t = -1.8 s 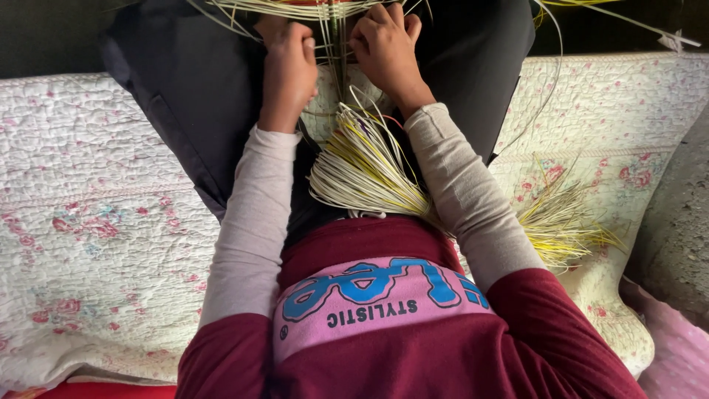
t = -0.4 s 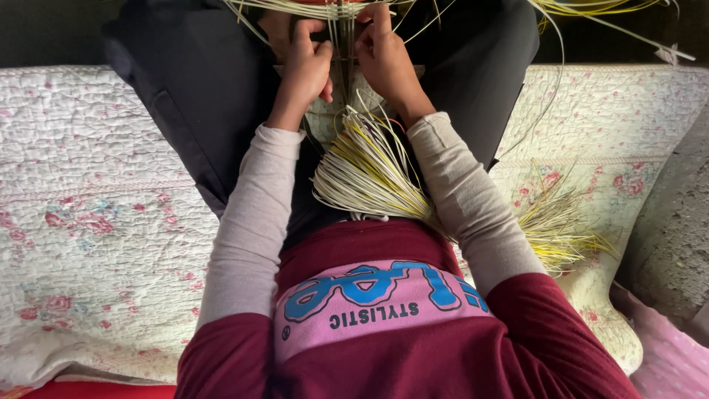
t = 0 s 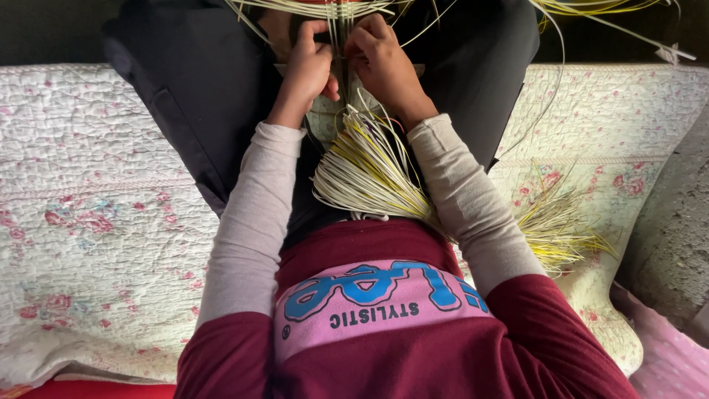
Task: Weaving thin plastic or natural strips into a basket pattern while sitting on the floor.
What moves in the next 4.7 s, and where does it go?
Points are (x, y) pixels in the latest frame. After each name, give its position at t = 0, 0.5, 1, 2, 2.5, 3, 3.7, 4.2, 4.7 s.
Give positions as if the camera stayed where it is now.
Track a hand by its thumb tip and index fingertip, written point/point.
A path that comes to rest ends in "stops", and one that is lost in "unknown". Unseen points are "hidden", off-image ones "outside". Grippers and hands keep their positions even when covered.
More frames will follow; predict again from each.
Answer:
long white weaving strip: (341, 49) (342, 51) (355, 61) (366, 27) outside (336, 17) (348, 26) (348, 32) (358, 24)
left hand: (326, 51)/(327, 30) (335, 54)/(327, 31) (360, 73)/(350, 97) outside (48, 54)/(42, 44) outside (338, 36)/(341, 25) (340, 39)/(342, 32) (316, 26)/(320, 27)
right hand: (358, 63)/(348, 51) (358, 63)/(345, 51) (363, 42)/(358, 37) (511, 38)/(435, 70) (625, 6)/outside (411, 15)/(408, 1) (357, 37)/(356, 30) (357, 41)/(353, 4) (425, 20)/outside

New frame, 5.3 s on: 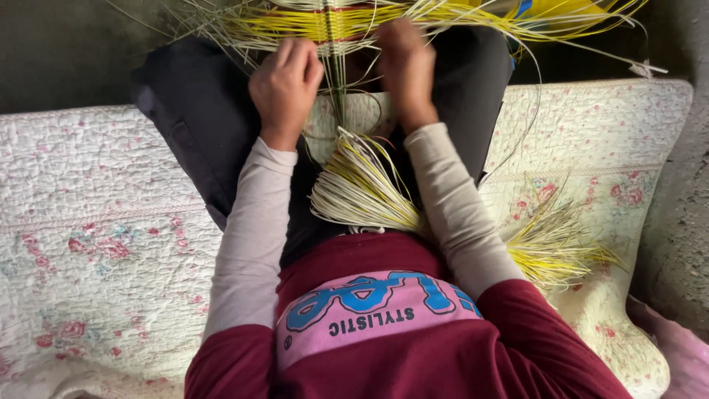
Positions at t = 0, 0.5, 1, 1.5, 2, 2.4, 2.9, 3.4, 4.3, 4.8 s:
long white weaving strip: (346, 49) (265, 84) (341, 54) (334, 52) (340, 82) (344, 83) (342, 74) (341, 66) (340, 65) (335, 65)
left hand: (305, 55)/(309, 54) (324, 59)/(325, 41) (318, 63)/(321, 60) (320, 56)/(321, 52) (309, 65)/(315, 69) (322, 71)/(326, 53) (319, 72)/(320, 52) (330, 67)/(326, 59) (324, 68)/(312, 36) (320, 66)/(304, 49)
right hand: (388, 46)/(380, 33) (339, 59)/(334, 45) (373, 52)/(390, 6) (347, 59)/(347, 54) (369, 48)/(378, 46) (361, 59)/(371, 58) (360, 60)/(361, 57) (354, 64)/(355, 59) stops

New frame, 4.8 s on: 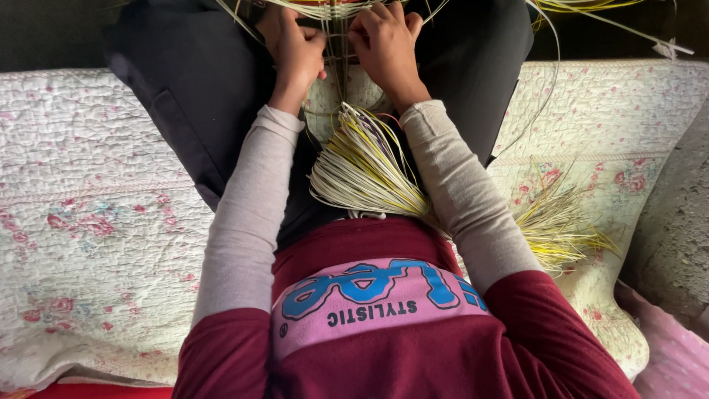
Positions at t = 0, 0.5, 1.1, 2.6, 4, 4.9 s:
long white weaving strip: (337, 37) (335, 36) (337, 36) (312, 35) (318, 35) (268, 31)
left hand: (321, 37)/(304, 16) (315, 38)/(319, 29) (322, 37)/(330, 37) (263, 43)/(262, 43) (270, 36)/(270, 46) (182, 45)/(193, 43)

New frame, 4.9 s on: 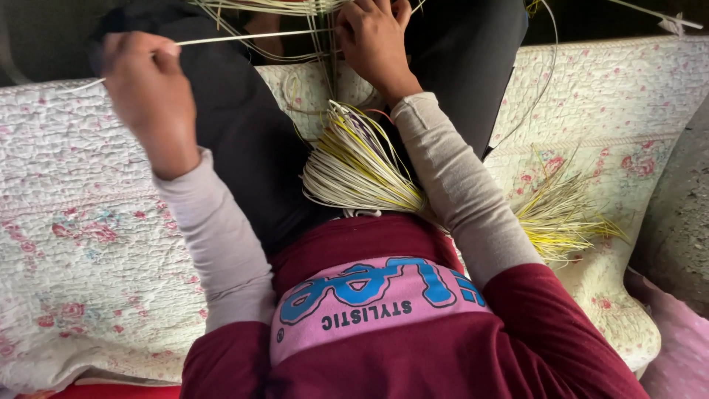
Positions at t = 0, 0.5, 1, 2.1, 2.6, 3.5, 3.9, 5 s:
long white weaving strip: (249, 37) (243, 31) (239, 57) (245, 48) (248, 62) (289, 69) (319, 67) (326, 70)
left hand: (164, 57)/(174, 54) (302, 28)/(299, 30) (284, 41)/(280, 28) (288, 38)/(286, 29) (291, 47)/(290, 54) (285, 71)/(285, 74) (308, 67)/(298, 44) (317, 64)/(315, 52)
right hand: (341, 25)/(346, 25) (338, 29)/(340, 26) (340, 32)/(343, 29) (343, 30)/(346, 29) (343, 37)/(348, 37) (348, 59)/(350, 57) (348, 64)/(344, 45) (339, 78)/(329, 65)

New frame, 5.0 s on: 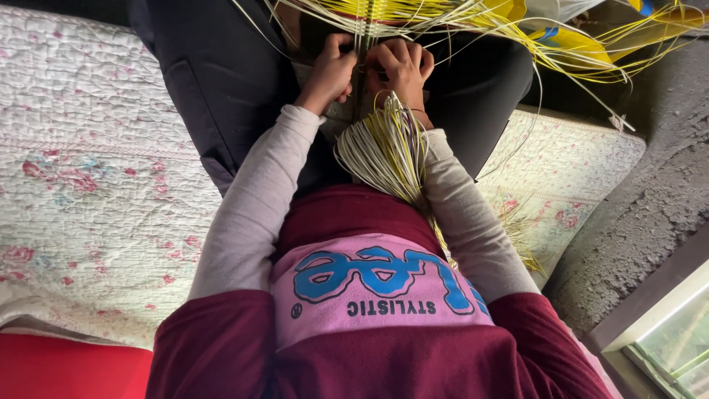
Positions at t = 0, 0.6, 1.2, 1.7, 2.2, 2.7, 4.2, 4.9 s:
long white weaving strip: (360, 63) (361, 65) (355, 68) (358, 69) (370, 69) (395, 71) (367, 65) (399, 70)
left hand: (353, 54)/(350, 42) (355, 47)/(355, 47) (344, 59)/(342, 42) (355, 73)/(355, 44) (351, 62)/(347, 62) (400, 95)/(385, 93) unknown
right hand: (371, 76)/(369, 60) (375, 75)/(376, 57) (368, 75)/(367, 65) (366, 73)/(370, 64) (373, 81)/(384, 63) (425, 76)/(404, 67) (652, 94)/(651, 29) (401, 98)/(397, 53)

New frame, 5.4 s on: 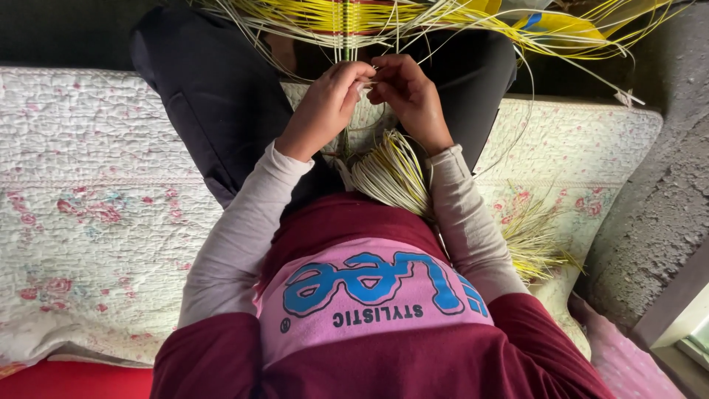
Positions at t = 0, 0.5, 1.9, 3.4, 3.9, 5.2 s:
long white weaving strip: (370, 80) (370, 73) (408, 65) (356, 44) (355, 74) (350, 74)
left hand: (359, 90)/(370, 71) (358, 80)/(359, 78) (348, 69)/(348, 54) (347, 60)/(345, 50) (316, 62)/(314, 57) (338, 71)/(333, 47)
right hand: (379, 90)/(376, 63) (373, 83)/(376, 79) (365, 76)/(364, 57) (364, 67)/(357, 39) (394, 48)/(402, 44) (365, 65)/(365, 61)

